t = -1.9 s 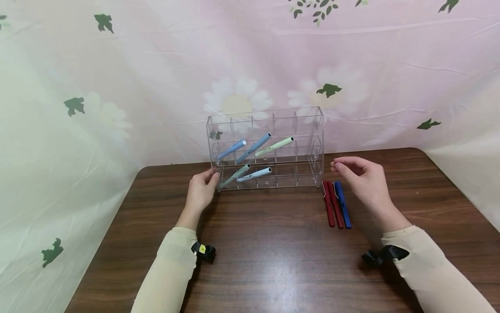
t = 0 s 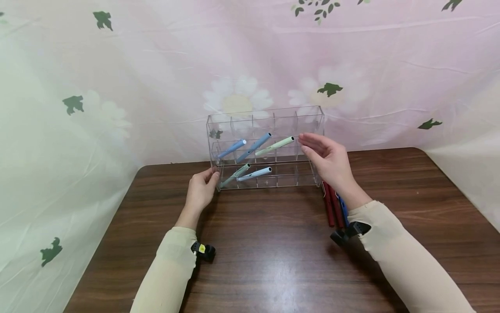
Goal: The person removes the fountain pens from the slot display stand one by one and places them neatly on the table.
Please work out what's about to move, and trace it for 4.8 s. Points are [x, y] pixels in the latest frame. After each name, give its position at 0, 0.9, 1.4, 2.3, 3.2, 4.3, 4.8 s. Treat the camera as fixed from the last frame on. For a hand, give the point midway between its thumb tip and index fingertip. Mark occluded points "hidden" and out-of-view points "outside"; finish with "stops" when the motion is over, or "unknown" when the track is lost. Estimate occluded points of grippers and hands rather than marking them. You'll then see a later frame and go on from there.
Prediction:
pale green fountain pen: [274, 146] [274, 146] [274, 146] [281, 142] [299, 139] [324, 158] [337, 171]
right hand: [307, 141] [296, 139] [294, 138] [303, 136] [324, 133] [348, 142] [358, 150]

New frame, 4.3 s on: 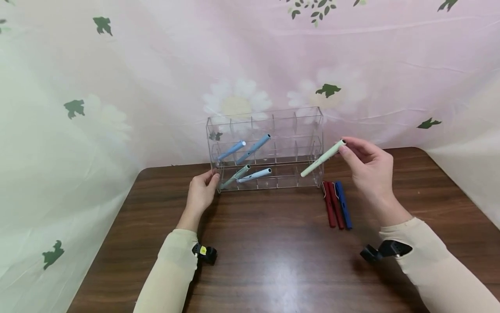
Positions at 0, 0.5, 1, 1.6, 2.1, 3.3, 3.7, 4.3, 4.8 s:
pale green fountain pen: [323, 158] [337, 171] [353, 180] [359, 190] [357, 198] [351, 204] [347, 205] [346, 210] [346, 210]
right hand: [347, 142] [357, 150] [364, 155] [365, 162] [364, 170] [350, 180] [349, 180] [355, 180] [351, 176]

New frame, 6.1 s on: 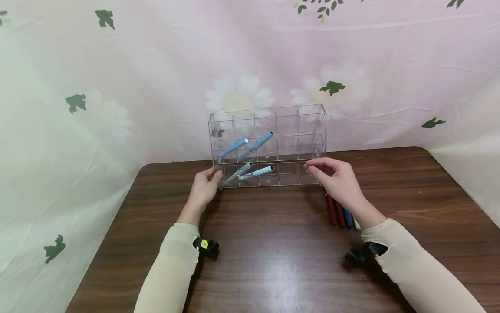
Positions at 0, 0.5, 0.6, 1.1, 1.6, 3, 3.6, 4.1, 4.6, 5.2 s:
light sky-blue fountain pen: [256, 173] [256, 173] [256, 173] [256, 173] [256, 173] [262, 169] [273, 164] [282, 165] [294, 169] [320, 180]
right hand: [312, 167] [297, 165] [294, 166] [282, 166] [274, 166] [282, 164] [296, 158] [307, 156] [319, 157] [336, 156]

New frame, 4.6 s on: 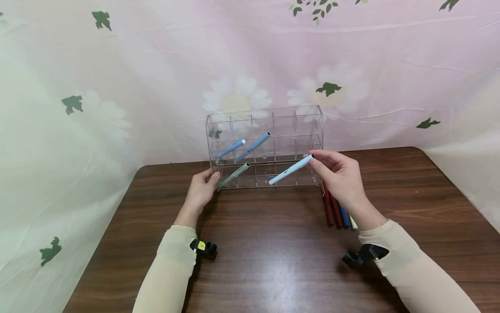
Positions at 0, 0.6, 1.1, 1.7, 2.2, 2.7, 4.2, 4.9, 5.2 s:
light sky-blue fountain pen: [291, 170] [316, 180] [336, 185] [357, 196] [357, 201] [354, 202] stops
right hand: [315, 157] [332, 157] [347, 157] [362, 165] [360, 173] [357, 177] [354, 164] [334, 154] [326, 150]

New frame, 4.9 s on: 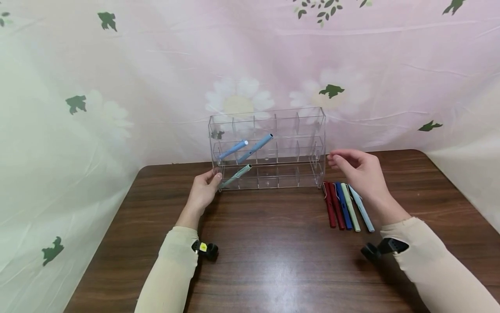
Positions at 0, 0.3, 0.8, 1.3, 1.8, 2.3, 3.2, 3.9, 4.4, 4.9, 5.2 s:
steel-blue fountain pen with black tip: [256, 148] [256, 148] [256, 148] [256, 148] [256, 148] [256, 148] [255, 148] [258, 145] [264, 141] [271, 139] [278, 137]
right hand: [336, 155] [329, 152] [316, 146] [304, 143] [291, 140] [281, 136] [272, 138] [275, 136] [283, 131] [293, 127] [301, 126]

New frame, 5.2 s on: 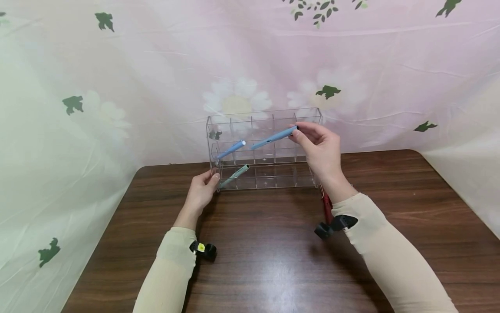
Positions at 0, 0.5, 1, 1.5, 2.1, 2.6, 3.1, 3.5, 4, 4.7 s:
steel-blue fountain pen with black tip: [275, 137] [286, 139] [296, 148] [308, 160] [325, 169] [335, 174] [349, 180] [359, 186] [364, 194] [367, 203]
right hand: [298, 126] [309, 126] [318, 131] [325, 136] [338, 143] [348, 146] [355, 150] [362, 155] [366, 164] [368, 173]

